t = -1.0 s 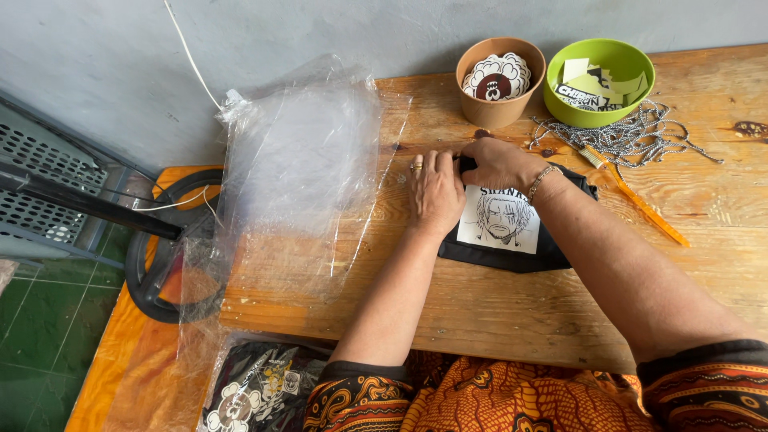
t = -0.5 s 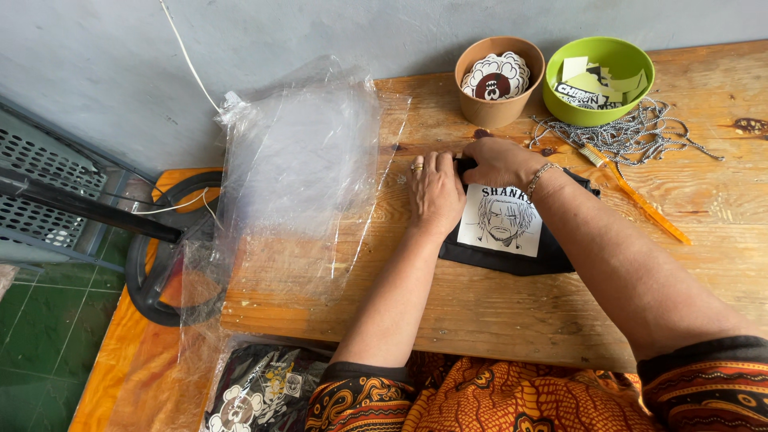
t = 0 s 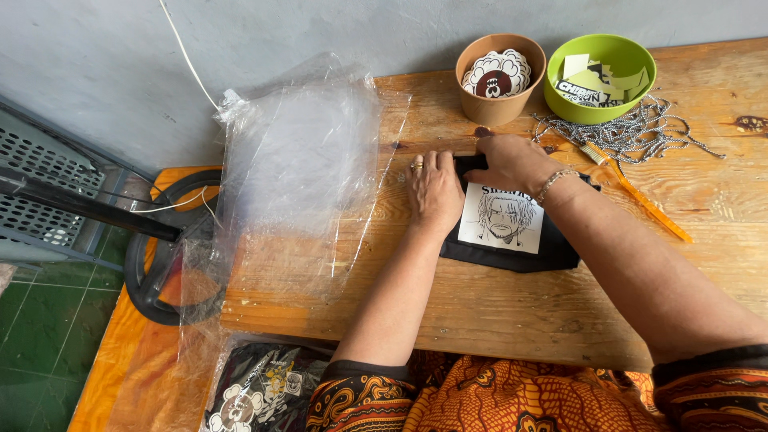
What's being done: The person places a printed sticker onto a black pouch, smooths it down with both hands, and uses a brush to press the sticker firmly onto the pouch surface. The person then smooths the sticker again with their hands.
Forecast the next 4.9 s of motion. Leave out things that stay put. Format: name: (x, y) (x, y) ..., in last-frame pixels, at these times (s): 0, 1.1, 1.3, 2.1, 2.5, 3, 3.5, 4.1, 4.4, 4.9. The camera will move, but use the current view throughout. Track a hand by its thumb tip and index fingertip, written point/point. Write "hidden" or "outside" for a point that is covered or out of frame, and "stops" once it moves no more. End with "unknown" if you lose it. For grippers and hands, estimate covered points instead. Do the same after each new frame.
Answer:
left hand: (450, 170)/(450, 159) (514, 190)/(489, 166) (516, 196)/(489, 166) (508, 202)/(507, 166) (508, 205)/(506, 169) (498, 193)/(482, 160) (503, 207)/(483, 171) (528, 214)/(506, 183) (510, 201)/(497, 165) (513, 205)/(498, 170)
right hand: (471, 174)/(476, 163) (504, 177)/(508, 149) (499, 213)/(511, 173) (547, 222)/(589, 167) (541, 239)/(584, 185) (531, 277)/(555, 224) (535, 276)/(556, 223) (535, 256)/(537, 228) (500, 205)/(515, 169) (497, 217)/(518, 175)

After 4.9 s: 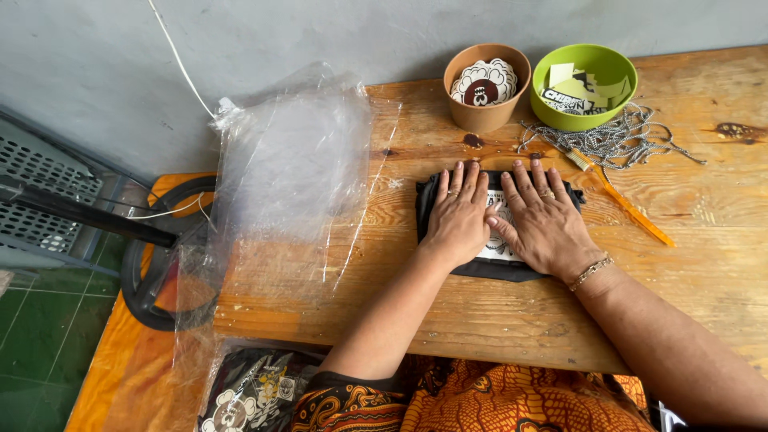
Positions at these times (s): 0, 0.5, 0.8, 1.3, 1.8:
right hand: (483, 221)/(505, 179) (489, 219)/(507, 179) (502, 200)/(506, 176) (464, 204)/(487, 170) (488, 215)/(492, 174)

